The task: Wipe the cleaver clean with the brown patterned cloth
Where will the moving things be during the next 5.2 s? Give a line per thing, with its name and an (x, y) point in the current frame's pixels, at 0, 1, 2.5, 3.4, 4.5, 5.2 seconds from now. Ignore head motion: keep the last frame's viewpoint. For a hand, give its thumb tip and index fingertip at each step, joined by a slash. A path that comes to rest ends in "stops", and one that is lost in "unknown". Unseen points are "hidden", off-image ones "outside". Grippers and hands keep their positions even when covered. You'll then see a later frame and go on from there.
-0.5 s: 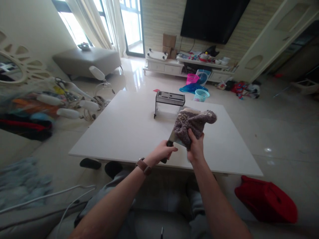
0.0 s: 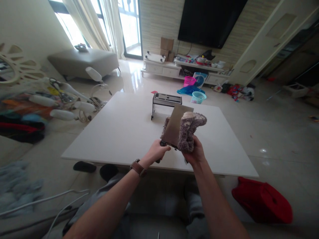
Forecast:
steel cleaver with black handle: (174, 128) (175, 129) (179, 117) (185, 117) (163, 141) (164, 139)
brown patterned cloth: (188, 130) (197, 130) (175, 133) (182, 132) (181, 135) (184, 132)
left hand: (170, 148)/(165, 150) (164, 146)/(160, 148) (167, 147)/(166, 150) (170, 147)/(166, 150) (144, 138)/(145, 140) (145, 138)/(147, 139)
right hand: (188, 135)/(187, 131) (191, 130)/(192, 127) (169, 138)/(173, 134) (174, 136)/(179, 132) (176, 140)/(180, 133) (178, 136)/(183, 130)

